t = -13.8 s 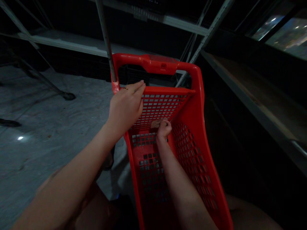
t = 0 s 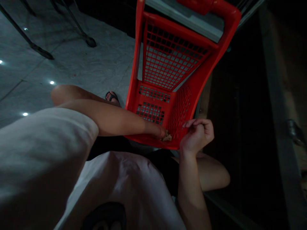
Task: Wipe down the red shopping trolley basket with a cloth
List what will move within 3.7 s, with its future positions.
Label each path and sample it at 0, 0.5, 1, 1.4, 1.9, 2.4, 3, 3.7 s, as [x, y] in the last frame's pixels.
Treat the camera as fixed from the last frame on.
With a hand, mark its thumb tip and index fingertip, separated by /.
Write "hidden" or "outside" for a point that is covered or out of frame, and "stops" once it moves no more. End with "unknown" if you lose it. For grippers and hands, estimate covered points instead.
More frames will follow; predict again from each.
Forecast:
beige cleaning cloth: hidden [178, 136] [181, 109] [203, 93] [190, 98] [179, 93] [177, 95] [191, 79]
right hand: [195, 124]/[195, 125] [197, 126]/[199, 128] [194, 123]/[195, 125] [198, 110]/[204, 103] [208, 73]/[204, 68] [216, 74]/[211, 64] [226, 82]/[215, 78] [223, 83]/[211, 83]

